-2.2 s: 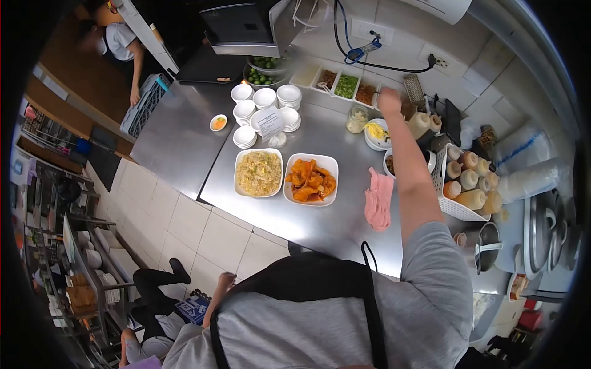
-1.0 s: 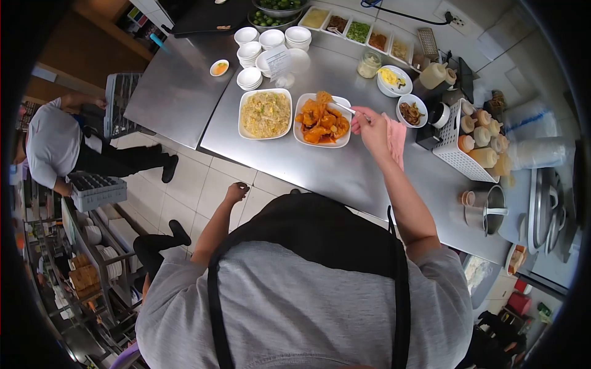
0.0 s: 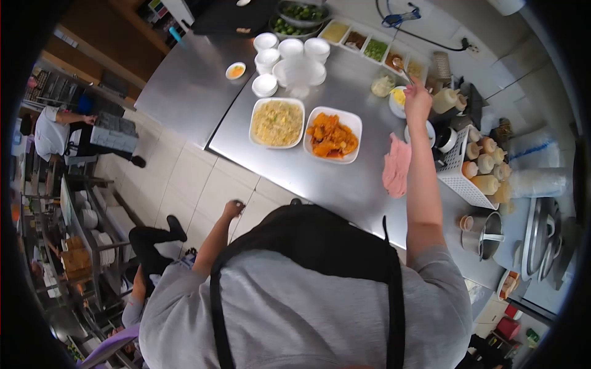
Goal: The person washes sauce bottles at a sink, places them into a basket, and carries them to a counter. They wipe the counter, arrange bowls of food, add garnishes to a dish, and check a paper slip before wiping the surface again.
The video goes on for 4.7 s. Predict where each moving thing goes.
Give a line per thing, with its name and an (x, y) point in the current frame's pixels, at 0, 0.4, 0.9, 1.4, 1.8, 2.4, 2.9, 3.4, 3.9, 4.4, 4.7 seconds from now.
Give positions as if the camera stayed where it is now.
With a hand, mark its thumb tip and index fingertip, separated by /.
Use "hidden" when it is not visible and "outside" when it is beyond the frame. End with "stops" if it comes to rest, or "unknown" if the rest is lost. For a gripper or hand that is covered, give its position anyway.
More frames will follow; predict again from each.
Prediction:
pink cloth: (396, 166) (396, 166) (404, 162) (427, 220) (386, 169) (312, 131) (333, 200) (210, 134) (320, 227) (325, 250) (390, 232)
white square dish of orange glazed food: (333, 135) (333, 135) (333, 135) (334, 137) (327, 168) (265, 179) (201, 170) (199, 169) (276, 178) (367, 222) (353, 231)
left hand: (245, 202)/(243, 203) (243, 222)/(240, 221) (285, 189)/(284, 190) (312, 148)/(317, 139) (297, 174)/(308, 166) (230, 187)/(242, 175) (183, 190)/(190, 177) (181, 189)/(188, 176) (243, 188)/(255, 178) (334, 231)/(346, 223) (318, 234)/(331, 219)
right hand: (411, 89)/(409, 77) (404, 57)/(408, 54) (394, 171)/(399, 163) (412, 224)/(432, 216) (376, 164)/(394, 153) (311, 147)/(309, 134) (332, 218)/(338, 197) (213, 149)/(209, 137) (327, 219)/(328, 203) (364, 238)/(356, 215) (396, 244)/(391, 224)

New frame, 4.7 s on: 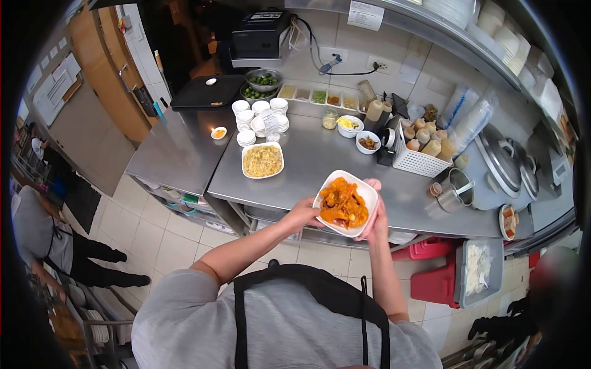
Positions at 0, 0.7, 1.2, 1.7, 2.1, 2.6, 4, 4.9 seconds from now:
pink cloth: (373, 198) (369, 218) (399, 192) (304, 228) (395, 181) stops
white square dish of orange glazed food: (345, 203) (325, 183) (308, 164) stops
left hand: (321, 209)/(326, 200) (308, 192)/(313, 187) (293, 179)/(294, 181) (245, 242)/(244, 242) (239, 262)/(239, 262) (248, 251)/(248, 247) (203, 242)/(201, 242) (199, 242)/(197, 244)
right hand: (381, 198)/(370, 189) (379, 202)/(368, 196) (386, 193)/(394, 187) (323, 215)/(317, 213) (393, 196)/(392, 195) (348, 234)/(348, 233) (340, 222)/(339, 221) (339, 220)/(338, 217)

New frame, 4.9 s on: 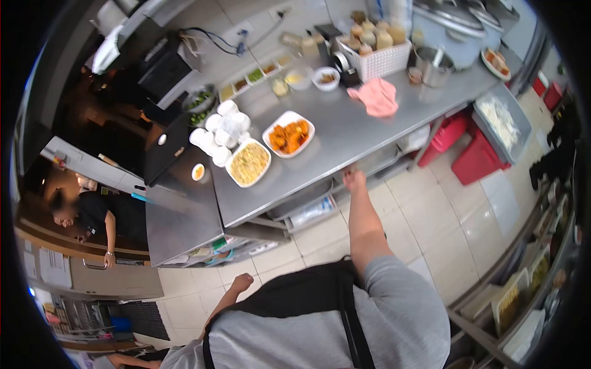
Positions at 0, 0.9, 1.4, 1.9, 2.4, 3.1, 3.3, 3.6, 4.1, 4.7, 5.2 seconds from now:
white square dish of green vegetables: hidden (126, 361) (126, 361) (126, 361) (126, 361) (126, 361) (168, 202) (173, 205) (176, 206) (325, 62) (378, 53)
small wooden food pick: hidden (406, 174) (388, 115) (292, 106) stops
metal tongs: hidden hidden hidden hidden hidden hidden hidden hidden (415, 56) (443, 53) (390, 60)
left hand: (251, 275)/(251, 278) (269, 273)/(267, 273) (272, 273)/(271, 275) (276, 241)/(275, 242) (242, 184)/(244, 181) (213, 207)/(216, 207) (202, 202)/(205, 204) (196, 217)/(196, 215) (184, 227)/(184, 224) (294, 113)/(292, 109) (346, 92)/(347, 90)
right hand: (355, 163)/(351, 161) (409, 170)/(406, 173) (392, 110)/(393, 111) (292, 96)/(298, 95) (316, 98)/(321, 95) (381, 104)/(381, 101) (379, 104)/(380, 101) (380, 106)/(381, 101) (418, 63)/(420, 60) (454, 62)/(449, 58) (416, 69)/(403, 59)

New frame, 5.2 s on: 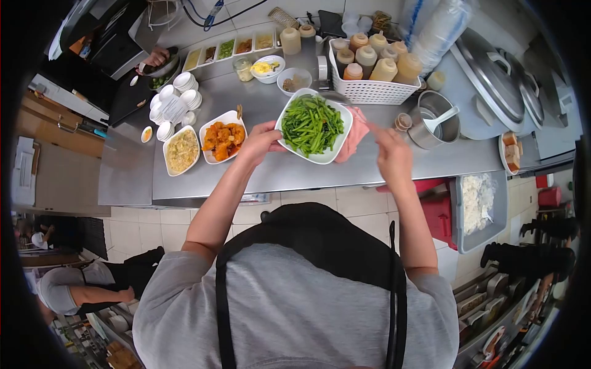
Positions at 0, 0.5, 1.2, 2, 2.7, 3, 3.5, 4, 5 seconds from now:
pink cloth: (354, 134) (354, 134) (354, 134) (299, 124) (344, 140) (345, 140) (331, 142) stops
white square dish of green vegetables: (313, 126) (293, 130) (301, 135) (313, 157) (302, 141) (301, 139) (214, 113) (123, 165) (123, 141)
metal tongs: (356, 116) (320, 116) (428, 114) hidden hidden hidden hidden hidden hidden
left hand: (282, 131)/(289, 124) (278, 136)/(285, 129) (276, 144)/(283, 138) (285, 155)/(295, 150) (279, 144)/(287, 138) (277, 144)/(281, 137) (195, 140)/(200, 127) (122, 176)/(124, 174) (168, 171)/(170, 161)
right hand: (385, 143)/(374, 124) (355, 141)/(341, 125) (436, 122)/(435, 115) (303, 118)/(309, 118) (337, 123)/(343, 119) (336, 121)/(344, 119) (338, 116)/(341, 109) (259, 139)/(261, 134) (236, 143)/(235, 137)

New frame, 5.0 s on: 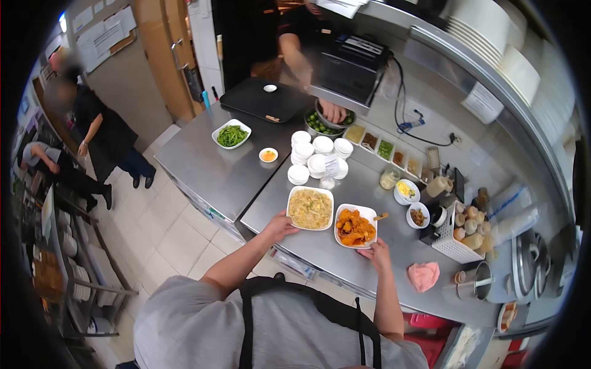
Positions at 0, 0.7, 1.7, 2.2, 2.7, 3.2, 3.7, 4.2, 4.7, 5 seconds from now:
white square dish of orange glazed food: (356, 227) (276, 203) (234, 165) stops
white square dish of fried rice: (310, 208) (218, 178) (200, 150) stops
printed paper order slip: (484, 102) (484, 102) (484, 102) (464, 129) (352, 242) (352, 242) (351, 242) (352, 242) (382, 252) (400, 261)
small wooden food pick: (380, 217) (299, 184) (254, 153) stops
left hand: (294, 218)/(296, 209) (203, 190)/(207, 184) (213, 145)/(216, 141) (326, 211)/(328, 207) (346, 253)/(349, 233) (345, 256)/(348, 233) unknown
right hand: (371, 241)/(368, 234) (296, 214)/(293, 205) (342, 163)/(348, 156) (463, 149)/(465, 146) (360, 251)/(359, 246) (359, 257)/(354, 252) (364, 253)/(362, 250) (364, 250)/(361, 242) (393, 266)/(395, 266) (406, 279)/(410, 272)

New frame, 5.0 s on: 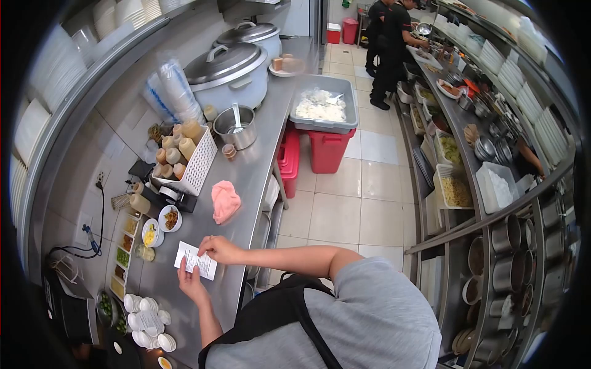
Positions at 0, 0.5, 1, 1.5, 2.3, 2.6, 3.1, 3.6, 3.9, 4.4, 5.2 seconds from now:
pink cloth: (224, 201) (224, 201) (224, 201) (224, 201) (224, 201) (224, 201) (224, 201) (206, 218) (203, 303) (283, 140) (207, 304)
printed paper order slip: (196, 260) (154, 241) (52, 244) (41, 245) (41, 245) (41, 245) (41, 245) (41, 245) (41, 245) (41, 245) hidden
left hand: (196, 266)/(184, 255) (168, 299)/(157, 295) (174, 343)/(165, 342) (178, 335)/(170, 334) outside outside outside (214, 346)/(214, 345) (203, 317)/(202, 313) (212, 285)/(211, 281) (211, 319)/(209, 317)
right hand: (210, 251)/(201, 251) (165, 227)/(158, 229) (59, 237)/(51, 233) (79, 227)/(73, 222) (299, 281)/(296, 277) (305, 278)/(305, 278) (303, 262)/(305, 265) (206, 241)/(197, 223) (216, 306)/(202, 305) (271, 142)/(274, 140) (210, 317)/(197, 316)

